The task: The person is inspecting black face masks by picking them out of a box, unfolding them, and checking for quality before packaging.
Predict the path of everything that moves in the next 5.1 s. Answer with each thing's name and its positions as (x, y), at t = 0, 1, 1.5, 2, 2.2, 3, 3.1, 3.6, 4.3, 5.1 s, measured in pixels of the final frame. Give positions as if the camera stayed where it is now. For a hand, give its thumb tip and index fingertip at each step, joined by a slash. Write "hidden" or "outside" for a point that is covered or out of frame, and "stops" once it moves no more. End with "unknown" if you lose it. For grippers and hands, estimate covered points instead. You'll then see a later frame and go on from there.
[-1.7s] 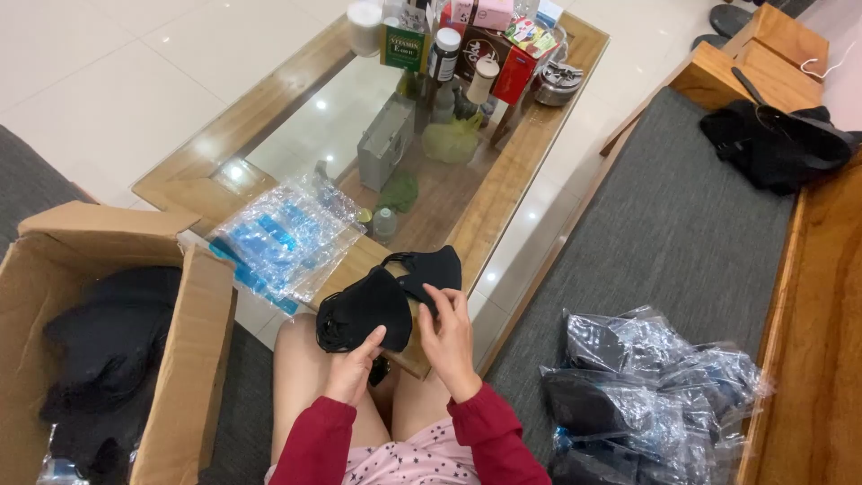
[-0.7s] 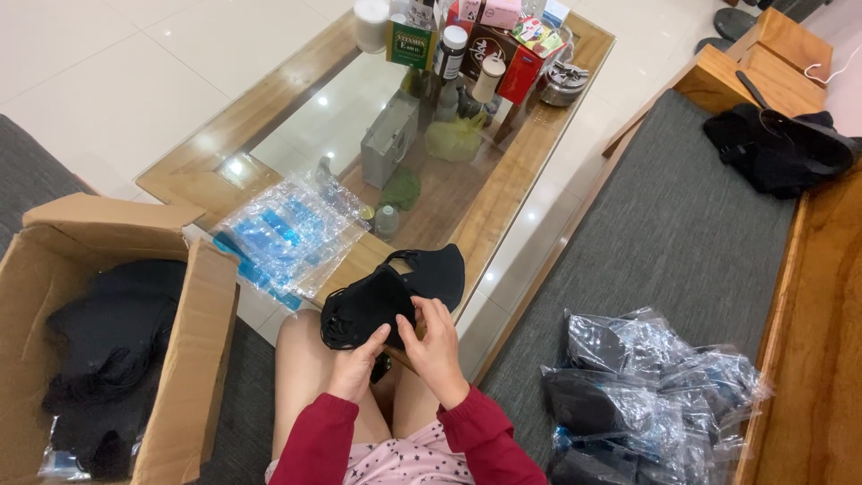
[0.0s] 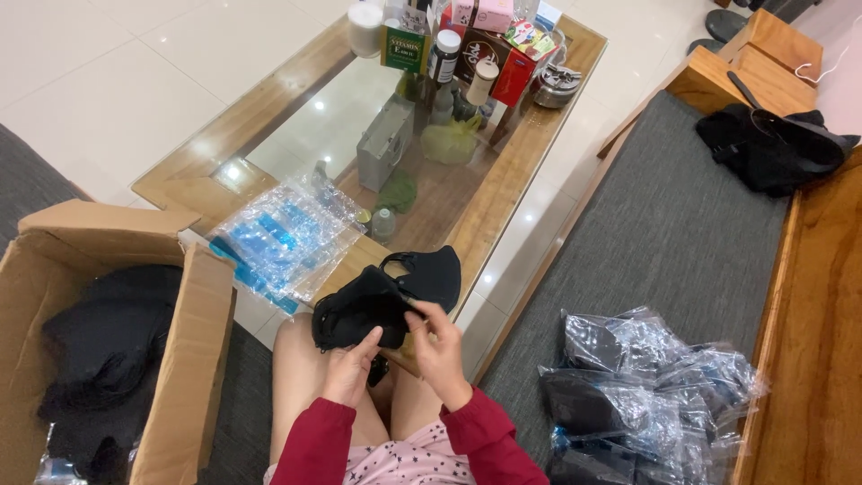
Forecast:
stack of black face masks: (358, 313) (358, 315) (358, 314) (367, 317) (377, 338) (353, 325) (351, 324) (346, 334) (356, 333) (375, 342)
black face mask: (366, 310) (431, 276) (427, 272) (427, 272) (427, 272) (427, 272) (427, 272) hidden hidden hidden
black face mask: hidden (365, 312) (364, 312) (370, 315) (382, 336) (352, 333) (352, 333) (427, 275) (423, 275) (434, 270)
black face mask: hidden hidden hidden hidden hidden hidden hidden (351, 331) (361, 331) (380, 340)
left hand: (373, 335)/(375, 324) (372, 336)/(370, 319) (372, 335)/(370, 318) (377, 334)/(379, 322) (390, 353)/(380, 333) (369, 343)/(367, 330) (366, 343)/(363, 327) (359, 345)/(352, 330) (368, 348)/(363, 333) (386, 356)/(375, 335)
right hand: (411, 318)/(408, 305) (428, 308)/(440, 289) (428, 308)/(440, 288) (424, 304)/(422, 291) (412, 307)/(413, 290) (390, 337)/(386, 325) (396, 334)/(390, 321) (447, 299)/(461, 280) (440, 300)/(453, 279) (401, 316)/(403, 296)

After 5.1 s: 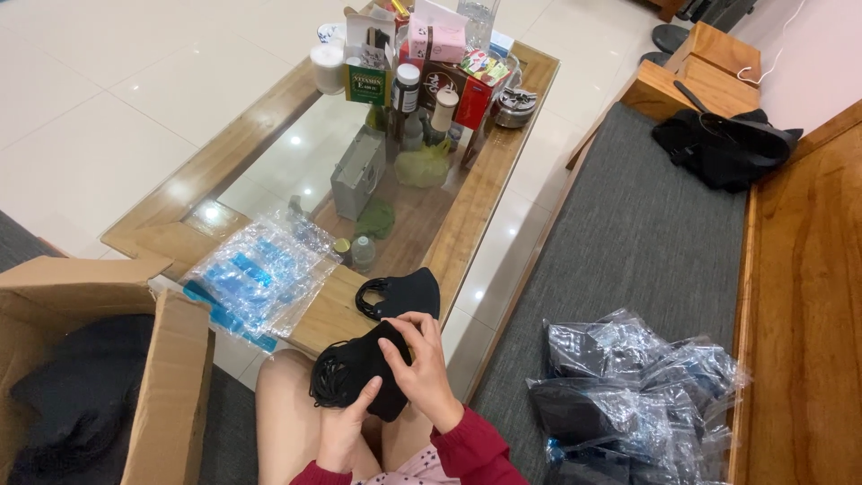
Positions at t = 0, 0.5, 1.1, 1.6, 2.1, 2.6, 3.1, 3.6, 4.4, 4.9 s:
stack of black face masks: (361, 372) (337, 368) (328, 365) (347, 369) (353, 369) (356, 369) (360, 372) (341, 369) (330, 365) (340, 370)
black face mask: (365, 369) (337, 369) (386, 308) (405, 301) (404, 303) (405, 298) (405, 298) (405, 298) hidden hidden
black face mask: hidden hidden (332, 363) (352, 366) (357, 366) (360, 366) (364, 370) (341, 370) (407, 300) (407, 303)
left hand: (374, 385)/(362, 364) (351, 376)/(346, 363) (340, 376)/(333, 361) (361, 383)/(354, 364) (362, 381)/(360, 365) (365, 380)/(358, 365) (374, 387)/(361, 360) (358, 378)/(351, 369) (344, 379)/(335, 361) (352, 384)/(344, 369)
right hand: (384, 343)/(385, 323) (370, 371)/(371, 351) (411, 332)/(414, 322) (428, 324)/(440, 303) (422, 328)/(431, 307) (414, 326)/(418, 308) (386, 348)/(385, 325) (369, 375)/(372, 356) (428, 320)/(431, 308) (425, 324)/(446, 298)

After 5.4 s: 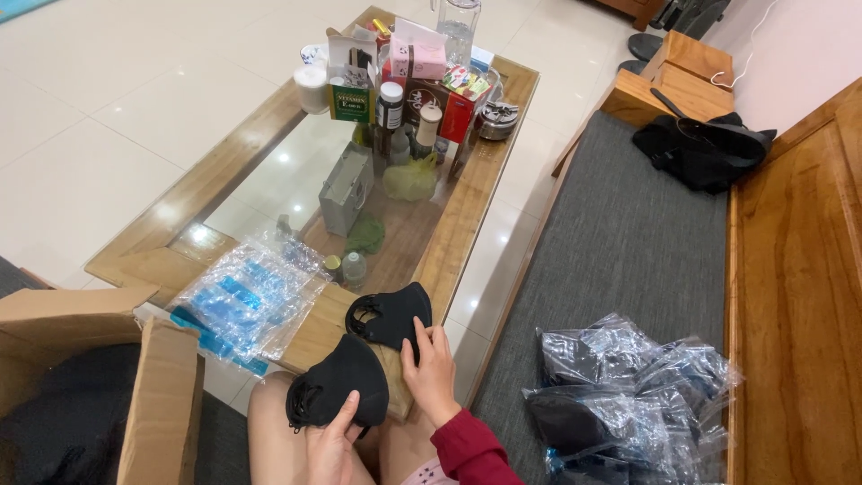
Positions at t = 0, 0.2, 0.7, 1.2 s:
left hand: (351, 401)/(345, 384) (350, 399)/(344, 383) (357, 402)/(350, 385) (369, 409)/(359, 387)
right hand: (407, 343)/(415, 321) (407, 343)/(415, 321) (401, 343)/(401, 329) (376, 370)/(373, 347)

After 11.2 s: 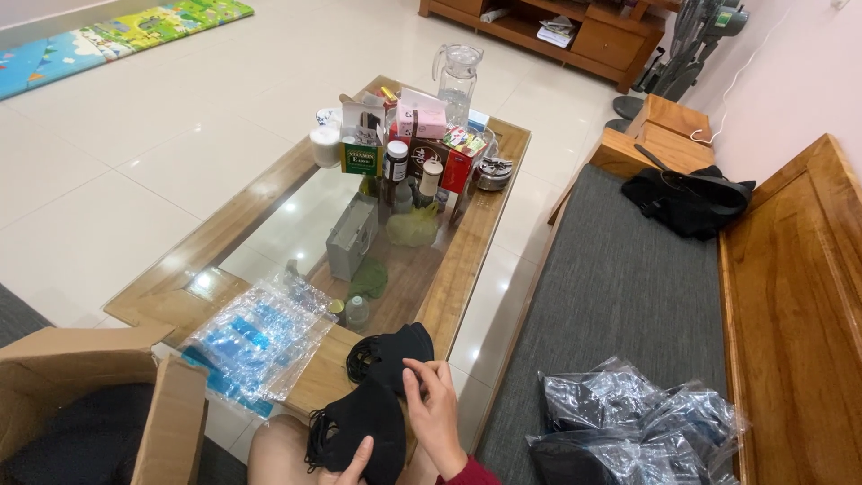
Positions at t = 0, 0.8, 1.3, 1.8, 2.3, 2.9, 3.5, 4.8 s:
stack of black face masks: (361, 431) (362, 428) (348, 431) (335, 424) (338, 431) (344, 432) (346, 433) (351, 436)
black face mask: (365, 428) (365, 424) (351, 428) (338, 421) (398, 356) stops
left hand: (369, 449)/(359, 432) (375, 444)/(369, 427) (360, 437)/(343, 424) (354, 440)/(341, 423) (348, 442)/(334, 426) (355, 445)/(343, 429) (358, 445)/(347, 429) (368, 444)/(349, 423)
right hand: (405, 373)/(403, 365) (383, 393)/(383, 375) (371, 418)/(374, 403) (370, 421)/(371, 407) (421, 370)/(424, 359) (414, 374)/(423, 354) (413, 374)/(422, 356) (371, 407)/(369, 398)

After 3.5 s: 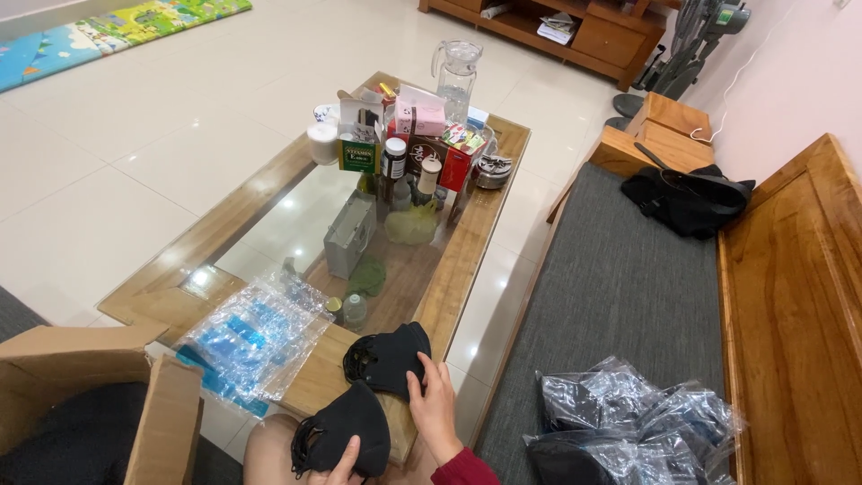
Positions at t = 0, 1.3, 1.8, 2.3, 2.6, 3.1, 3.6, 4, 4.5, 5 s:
black face mask: (347, 430) (350, 434) (327, 430) (394, 351) stops
right hand: (411, 374)/(419, 356) (368, 407)/(366, 398) (358, 434)/(357, 417) (413, 367)/(414, 359) (418, 367)/(427, 353) (415, 372)/(426, 350) (413, 372)/(419, 357) (414, 373)/(419, 357) (414, 373)/(419, 357) (386, 386)/(387, 371)

